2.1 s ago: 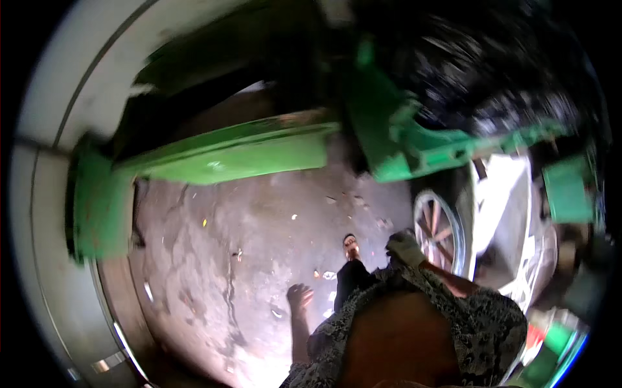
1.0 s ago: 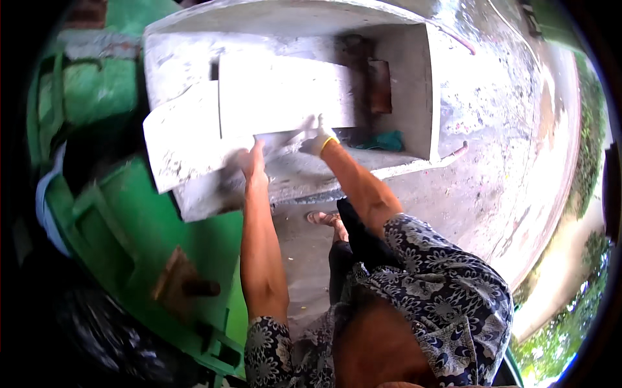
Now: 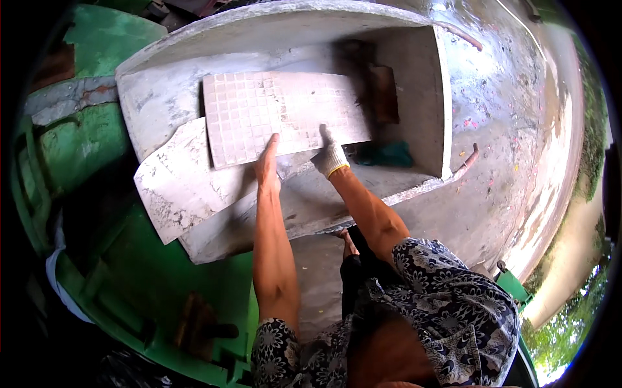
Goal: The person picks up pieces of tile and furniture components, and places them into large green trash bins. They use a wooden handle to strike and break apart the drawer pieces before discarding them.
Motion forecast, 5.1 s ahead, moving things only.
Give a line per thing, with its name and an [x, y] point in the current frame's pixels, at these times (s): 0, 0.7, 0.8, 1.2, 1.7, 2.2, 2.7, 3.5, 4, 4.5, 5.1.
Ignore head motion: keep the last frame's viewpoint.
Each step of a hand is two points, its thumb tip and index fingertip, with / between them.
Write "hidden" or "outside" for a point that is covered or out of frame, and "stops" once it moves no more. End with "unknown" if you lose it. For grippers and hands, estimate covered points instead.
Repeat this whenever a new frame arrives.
rectangular grid-backed tiles: [287, 114] [267, 162] [271, 169] [228, 98] outside [223, 373] hidden hidden hidden hidden hidden
large broken white tile: [185, 179] [185, 179] [185, 179] [185, 179] [185, 179] [185, 179] [185, 179] [212, 103] [206, 113] [210, 124] [202, 153]
reddish-brown tile piece: [385, 94] [385, 94] [385, 94] [385, 94] [385, 94] [385, 94] [385, 94] [385, 94] [373, 57] [374, 44] [355, 53]
left hand: [277, 134]/[273, 133] [310, 173]/[320, 181] [320, 188]/[334, 202] [344, 295]/[308, 286] outside [278, 381]/[271, 372] [300, 290]/[301, 287] [165, 151]/[153, 161] [142, 151]/[138, 170] [136, 152]/[131, 176] [134, 207]/[125, 216]
right hand: [322, 125]/[304, 125] [369, 138]/[355, 126] [379, 144]/[366, 125] [452, 144]/[411, 102] outside [263, 357]/[258, 361] [303, 208]/[303, 204] [342, 121]/[341, 124] [371, 84]/[375, 92] [370, 66]/[382, 69] [357, 72]/[369, 74]

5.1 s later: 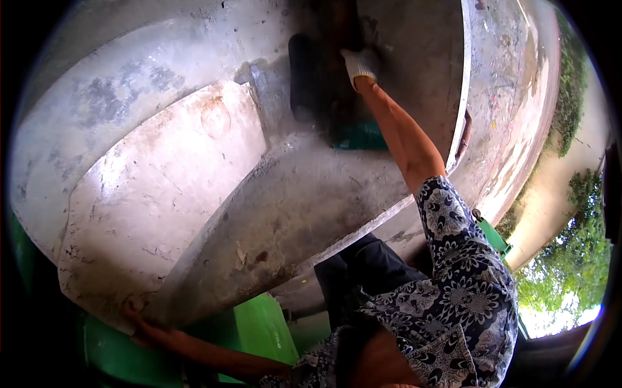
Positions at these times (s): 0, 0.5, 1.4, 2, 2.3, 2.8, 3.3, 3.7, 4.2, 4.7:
large broken white tile: [160, 194] [163, 186] [160, 189] [156, 217] [204, 251] [402, 366] outside outside outside hidden
reddish-brown tile piece: [342, 27] [327, 38] [306, 70] [294, 94] [303, 122] hidden hidden hidden hidden hidden
left hand: [127, 309]/[118, 306] [123, 309]/[106, 308] [123, 309]/[124, 297] [142, 337]/[134, 324] [250, 368]/[249, 367] [413, 386]/outside outside outside outside [318, 293]/[309, 291]
right hand: [343, 51]/[357, 52] [333, 56]/[342, 51] [298, 98]/[298, 95] [292, 130]/[284, 110] [277, 159]/[278, 149] [314, 252]/[309, 243] [312, 349]/[311, 339] [302, 377]/[301, 372] [270, 338]/[269, 336] [410, 227]/[412, 225]

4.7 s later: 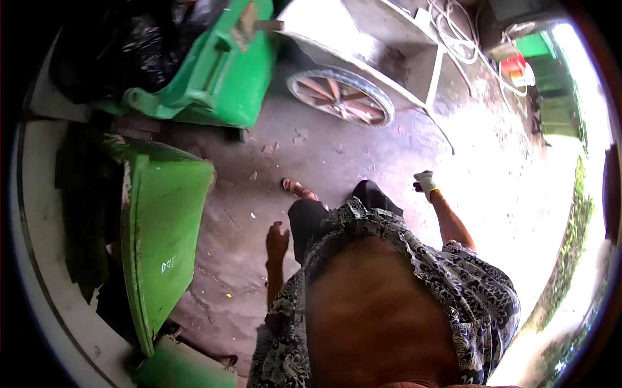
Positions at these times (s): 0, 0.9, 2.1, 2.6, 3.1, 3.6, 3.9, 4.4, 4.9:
left hand: [288, 230]/[281, 222] [310, 224]/[307, 219] [444, 169]/[440, 167] [472, 148]/[471, 150] [481, 93]/[477, 92] [494, 119]/[490, 120] [499, 89]/[494, 90] [466, 63]/[462, 64] [419, 31]/[415, 34]
right hand: [413, 174]/[415, 176] [437, 207]/[435, 206] [504, 207]/[501, 206] [509, 208]/[508, 204] [526, 140]/[523, 140] [522, 95]/[521, 97] [504, 50]/[504, 52] [475, 35]/[474, 36] [445, 26]/[446, 28]

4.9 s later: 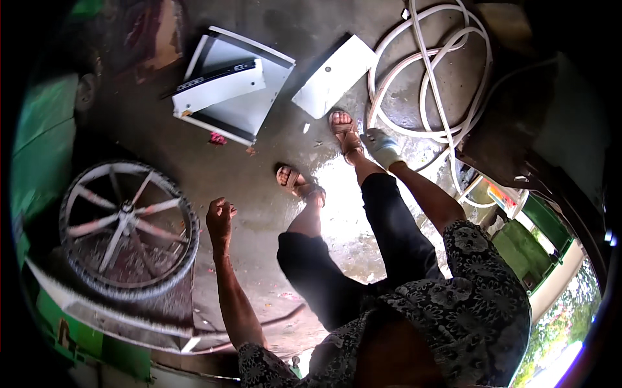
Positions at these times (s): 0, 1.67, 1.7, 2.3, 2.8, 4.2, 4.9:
white panel with rust spots: [334, 77] [311, 58] [305, 61] [333, 48] stops
white panel with black slide rail: [219, 88] [219, 88] [219, 88] [219, 88] [201, 103] [226, 150] [225, 165]
white and black drawer frame: [238, 92] [234, 104] [229, 110] [225, 102] [219, 101] [198, 215] [198, 215]
left hand: [227, 203]/[225, 198] [240, 136]/[227, 134] [238, 137]/[223, 135] [240, 134]/[223, 136] [242, 132]/[226, 136] [264, 192]/[261, 189] [255, 214]/[252, 211]
right hand: [361, 137]/[367, 133] [297, 70]/[294, 54] [295, 72]/[292, 57] [328, 42]/[337, 33] [229, 90]/[223, 66] [242, 135]/[249, 119] [237, 160]/[242, 146]

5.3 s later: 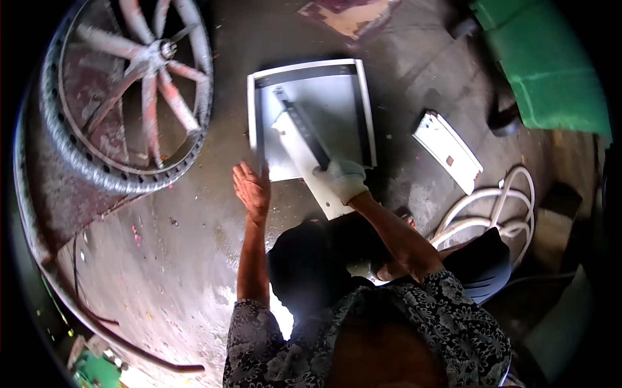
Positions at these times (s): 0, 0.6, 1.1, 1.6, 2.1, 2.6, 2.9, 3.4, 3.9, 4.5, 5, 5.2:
white panel with black slide rail: [311, 155] [340, 134] [328, 136] [321, 138] [321, 156] stops
white and black drawer frame: [313, 114] [344, 109] [333, 109] [320, 105] [311, 113] [323, 112] [320, 111] [324, 110] [307, 113] [321, 114] stops
dark drawer side board: [364, 112] [364, 112] [364, 112] [364, 112] [364, 112] [353, 110] [359, 105] [400, 95] [392, 90] [345, 124] [362, 134] [365, 141]
left hand: [265, 163]/[244, 161] [252, 158]/[236, 164] [226, 144]/[203, 145] [217, 111]/[188, 108] [228, 151]/[207, 157] [253, 158]/[228, 166] [250, 159]/[229, 166] [257, 165]/[242, 169] [257, 171]/[243, 175] [327, 163]/[318, 151] [351, 160]/[355, 161] [351, 171]/[352, 171]
right hand: [320, 170]/[331, 170] [351, 148]/[361, 143] [347, 154]/[347, 149] [333, 155]/[333, 152] [318, 169]/[317, 160] [359, 144]/[360, 137] [361, 140]/[365, 134] [425, 119]/[425, 109] [419, 123]/[418, 117] [330, 164]/[338, 154] [360, 156]/[353, 148] [366, 148]/[359, 142]

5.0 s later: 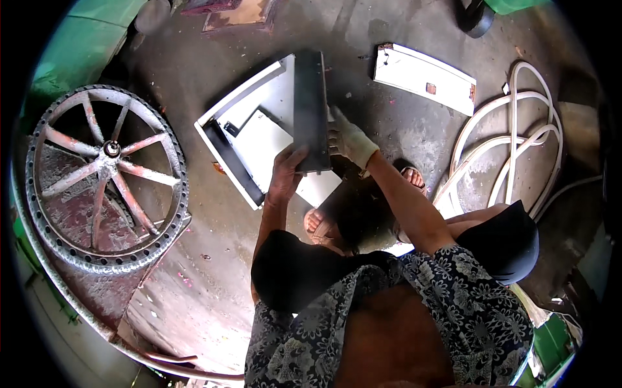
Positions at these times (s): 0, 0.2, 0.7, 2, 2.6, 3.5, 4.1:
white and black drawer frame: [255, 118] [255, 118] [255, 118] [222, 147] [179, 189] [213, 201] [208, 208]
dark drawer side board: [311, 112] [317, 117] [272, 118] [273, 140] [236, 112] [176, 127] [235, 128]
left hand: [306, 148]/[314, 144] [315, 155]/[321, 152] [258, 189]/[240, 191] [233, 194]/[239, 189] [212, 236]/[231, 224] [246, 246]/[256, 250] [217, 251]/[227, 259]
right hand: [323, 132]/[315, 126] [319, 126]/[311, 121] [296, 146]/[287, 141] [292, 153]/[289, 150] [280, 132]/[270, 106] [227, 138]/[212, 97] [257, 129]/[248, 105]

